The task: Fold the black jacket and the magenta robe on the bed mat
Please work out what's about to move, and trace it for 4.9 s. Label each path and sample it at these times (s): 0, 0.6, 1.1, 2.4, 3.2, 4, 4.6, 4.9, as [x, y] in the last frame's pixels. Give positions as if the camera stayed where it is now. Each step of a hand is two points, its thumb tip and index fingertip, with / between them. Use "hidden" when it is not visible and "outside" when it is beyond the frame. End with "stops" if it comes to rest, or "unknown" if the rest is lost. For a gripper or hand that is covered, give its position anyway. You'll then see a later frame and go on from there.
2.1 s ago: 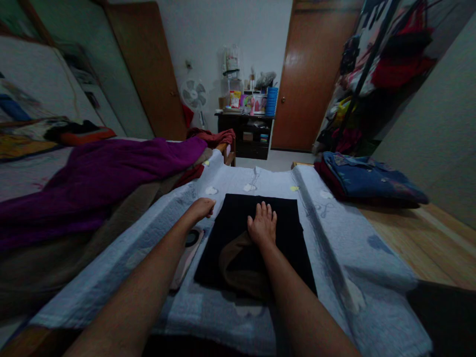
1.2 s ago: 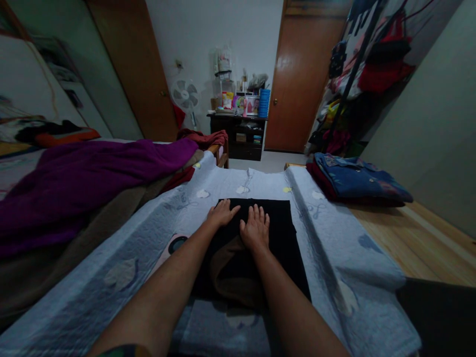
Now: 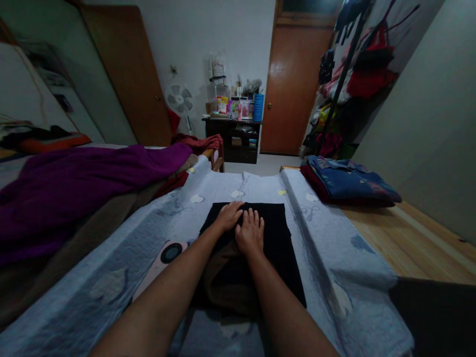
right hand: [239, 225]/[245, 211] [249, 221]/[248, 213] [257, 219]/[257, 208] [265, 213]/[270, 205] [253, 254]/[249, 245] [259, 248]/[257, 246] [262, 245]/[260, 242] [267, 243]/[265, 238]

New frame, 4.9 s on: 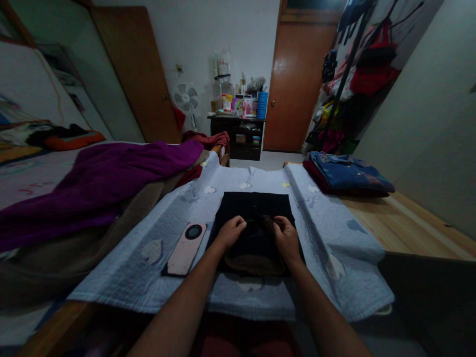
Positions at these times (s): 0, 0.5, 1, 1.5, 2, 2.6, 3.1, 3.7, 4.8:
left hand: [245, 224]/[245, 228] [244, 220]/[241, 226] [234, 221]/[234, 219] [248, 235]/[254, 226] [244, 229]/[238, 213] [240, 233]/[234, 219] [246, 276]/[252, 259] [246, 263]/[251, 261] [239, 235]/[237, 221]
right hand: [275, 223]/[273, 220] [283, 229]/[284, 216] [284, 231]/[289, 218] [266, 238]/[266, 222] [285, 229]/[280, 220] [285, 245]/[281, 232] [275, 272]/[269, 259] [277, 263]/[268, 260] [276, 232]/[276, 219]

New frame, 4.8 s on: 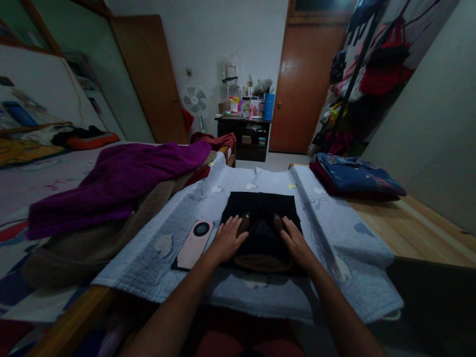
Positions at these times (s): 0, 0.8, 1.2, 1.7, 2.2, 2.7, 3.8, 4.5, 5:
left hand: [245, 233]/[243, 220] [231, 228]/[223, 215] [233, 229]/[233, 223] [232, 236]/[233, 216] [231, 226]/[235, 206] [220, 227]/[222, 229] [250, 252]/[248, 247] [236, 246]/[231, 237] [228, 205]/[231, 204]
right hand: [281, 232]/[281, 219] [293, 221]/[299, 217] [289, 219]/[292, 223] [289, 222]/[289, 219] [294, 222]/[296, 212] [298, 234]/[301, 226] [271, 196]/[274, 199] [273, 199]/[276, 197] [295, 221]/[291, 224]

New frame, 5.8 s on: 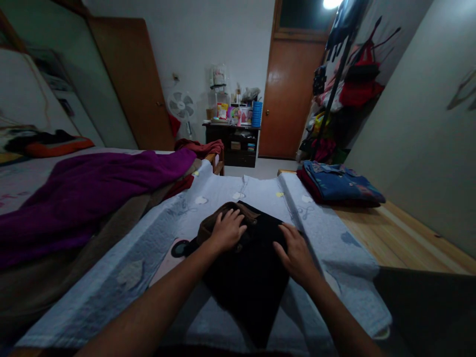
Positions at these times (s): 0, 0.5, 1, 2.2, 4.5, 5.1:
black jacket with brown collar: [249, 258] [249, 258] [248, 260] [248, 255] [348, 165] [346, 173]
left hand: [243, 226]/[245, 217] [248, 241]/[250, 234] [213, 259]/[199, 250] [237, 265]/[229, 255] [325, 158]/[323, 151] unknown
right hand: [275, 244]/[276, 227] [252, 255]/[254, 236] [261, 236]/[260, 224] [265, 222]/[267, 219] unknown

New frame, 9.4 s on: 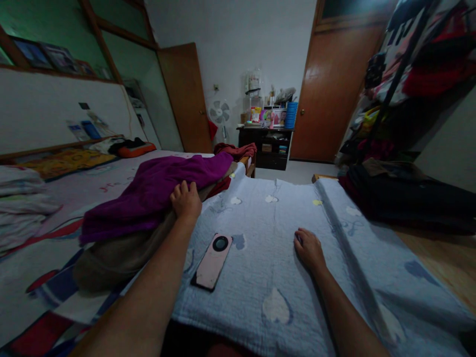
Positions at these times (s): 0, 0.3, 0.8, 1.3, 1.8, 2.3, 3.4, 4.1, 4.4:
magenta robe: [158, 188] [159, 187] [158, 188] [186, 192] [188, 196] [194, 198] [232, 200] [240, 201] [245, 201]
left hand: [194, 193]/[194, 185] [189, 190]/[189, 183] [194, 188]/[197, 184] [253, 208]/[255, 208] [196, 222]/[190, 204] [200, 209]/[202, 202] [292, 244]/[299, 238] [242, 212]/[223, 200] [267, 230]/[247, 215]
right hand: [296, 239]/[295, 233] [296, 239]/[295, 233] [285, 239]/[286, 231] stops

